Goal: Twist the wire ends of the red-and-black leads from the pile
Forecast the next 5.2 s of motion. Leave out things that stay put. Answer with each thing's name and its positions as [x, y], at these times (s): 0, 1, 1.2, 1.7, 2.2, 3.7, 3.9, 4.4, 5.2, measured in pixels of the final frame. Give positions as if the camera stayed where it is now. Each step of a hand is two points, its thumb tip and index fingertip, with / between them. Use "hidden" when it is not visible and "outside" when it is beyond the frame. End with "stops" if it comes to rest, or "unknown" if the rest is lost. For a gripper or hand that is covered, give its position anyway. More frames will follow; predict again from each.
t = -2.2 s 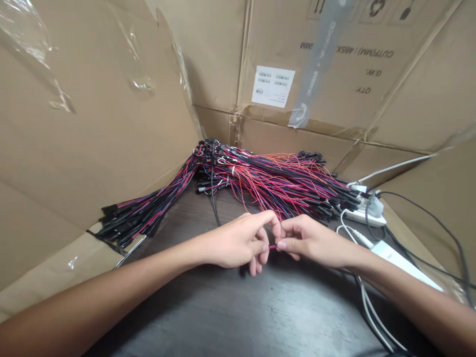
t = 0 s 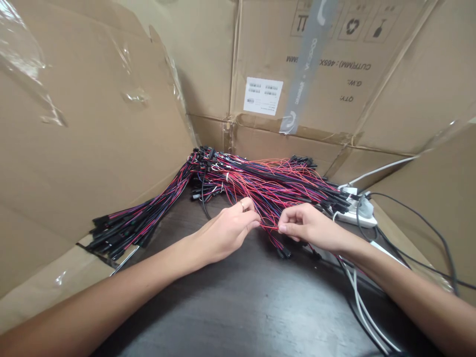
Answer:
red-and-black wire lead with connectors: [269, 228] [268, 234] [267, 235] [267, 243] [266, 245] [265, 256] [266, 258] [271, 252] [263, 261]
left hand: [256, 222]/[261, 227] [260, 232]/[261, 238] [258, 233]/[260, 242] [261, 240]/[262, 251] [261, 244]/[261, 252] [256, 255]/[262, 262] [257, 256]/[264, 263] [253, 262]/[264, 266] [245, 268]/[276, 273]
right hand: [275, 230]/[284, 235] [274, 235]/[278, 243] [273, 236]/[278, 245] [270, 241]/[274, 250] [268, 245]/[275, 252] [269, 259]/[272, 264] [274, 260]/[271, 265] [274, 254]/[275, 246] [271, 259]/[276, 249]

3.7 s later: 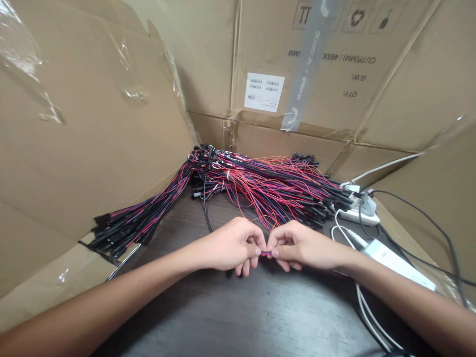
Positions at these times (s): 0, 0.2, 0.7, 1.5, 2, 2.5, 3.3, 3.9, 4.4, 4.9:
red-and-black wire lead with connectors: [266, 254] [267, 255] [272, 250] [264, 259] [273, 256] [274, 261] [262, 255] [260, 248] [263, 254] [273, 268]
left hand: [257, 253]/[263, 260] [258, 254]/[265, 260] [254, 260]/[265, 263] [246, 266]/[277, 271] [262, 268]/[276, 272] [259, 273]/[274, 283] [227, 253]/[235, 265] [219, 244]/[216, 249] [240, 259]/[248, 251] [270, 267]/[268, 281]
right hand: [270, 257]/[273, 262] [275, 258]/[273, 262] [275, 252]/[276, 244] [273, 257]/[277, 247] [278, 260]/[276, 250] [276, 267]/[276, 256] [274, 258]/[273, 263] [278, 256]/[289, 267] [286, 261]/[292, 269] [276, 273]/[282, 282]

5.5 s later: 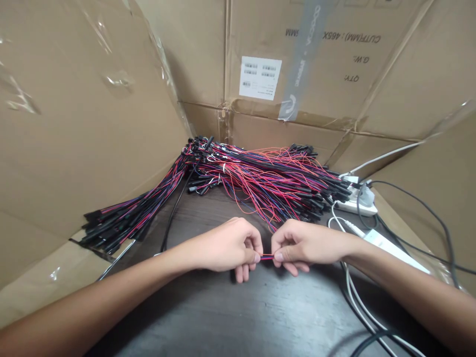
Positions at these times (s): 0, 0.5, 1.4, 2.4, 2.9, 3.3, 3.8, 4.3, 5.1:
red-and-black wire lead with connectors: [267, 257] [267, 256] [264, 253] [266, 246] [265, 246] [266, 244] [268, 245] [266, 244] [268, 251]
left hand: [255, 261]/[260, 266] [259, 257]/[264, 258] [256, 261]/[257, 260] [263, 248]/[262, 251] [259, 252]/[260, 257] [263, 247]/[260, 256] [263, 247]/[262, 247] [257, 245]/[256, 254] [262, 251]/[262, 259]
right hand: [276, 263]/[282, 270] [271, 263]/[277, 266] [274, 256]/[275, 259] [271, 249]/[274, 252] [273, 250]/[274, 253] [271, 249]/[271, 252] [271, 248]/[273, 256] [275, 245]/[276, 255] [272, 254]/[273, 260]

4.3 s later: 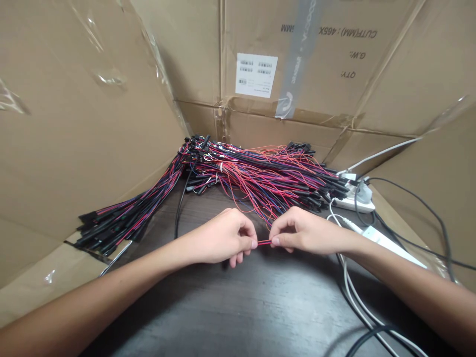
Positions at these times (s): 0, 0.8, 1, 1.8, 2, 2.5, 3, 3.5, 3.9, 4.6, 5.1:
red-and-black wire lead with connectors: [264, 243] [265, 250] [266, 251] [265, 242] [266, 240] [264, 246] [264, 247] [269, 246] [276, 239] stops
left hand: [255, 244]/[254, 253] [259, 250]/[260, 258] [258, 252]/[260, 259] [258, 245]/[254, 253] [258, 242]/[255, 248] [262, 245]/[260, 251] [254, 244]/[255, 251] [253, 245]/[253, 252] [263, 240]/[258, 248] [266, 241]/[268, 246] [264, 243]/[263, 253]
right hand: [273, 244]/[274, 253] [270, 253]/[271, 258] [270, 256]/[271, 261] [275, 246]/[282, 252] [275, 244]/[282, 249] [268, 250]/[268, 254] [272, 250]/[277, 256] [285, 245]/[291, 256] [294, 237]/[305, 248] [286, 239]/[293, 249] [285, 240]/[294, 250]

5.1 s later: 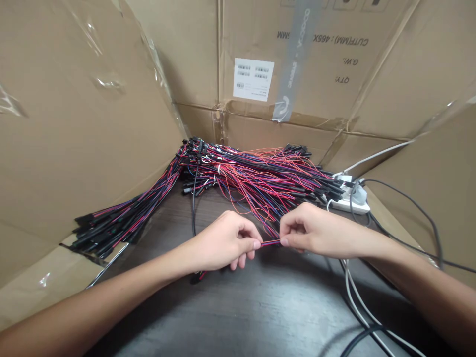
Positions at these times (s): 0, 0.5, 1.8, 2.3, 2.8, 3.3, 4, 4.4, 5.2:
red-and-black wire lead with connectors: [271, 242] [269, 235] [274, 246] [277, 247] [281, 252] [282, 255] [282, 257] [280, 259] [279, 272]
left hand: [261, 244]/[260, 255] [255, 239]/[251, 246] [261, 252]/[249, 253] [260, 254]/[253, 254] [260, 262]/[259, 258] [257, 268]/[261, 271] [262, 267]/[268, 270] [267, 269]/[270, 274] [273, 276]/[273, 288]
right hand: [281, 242]/[290, 252] [285, 237]/[288, 243] [297, 246]/[294, 253] [297, 246]/[297, 254] [301, 253]/[301, 260] [299, 254]/[301, 263] [294, 258]/[293, 264] [288, 259]/[287, 269] [284, 273]/[283, 285]

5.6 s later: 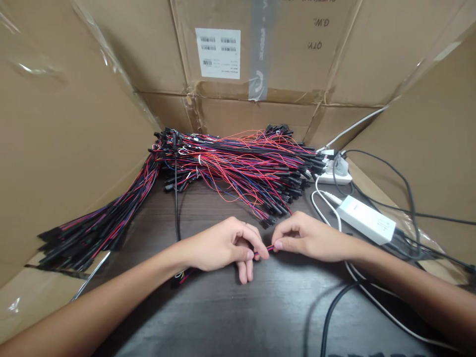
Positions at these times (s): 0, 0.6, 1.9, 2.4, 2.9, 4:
red-and-black wire lead with connectors: [271, 249] [267, 235] [274, 239] [268, 240] [267, 239] [261, 243]
left hand: [263, 256]/[269, 267] [258, 246]/[263, 250] [258, 249]/[265, 252] [258, 252]/[266, 253] [254, 249]/[263, 254] [256, 252]/[259, 243]
right hand: [272, 248]/[275, 258] [268, 234]/[273, 243] unknown

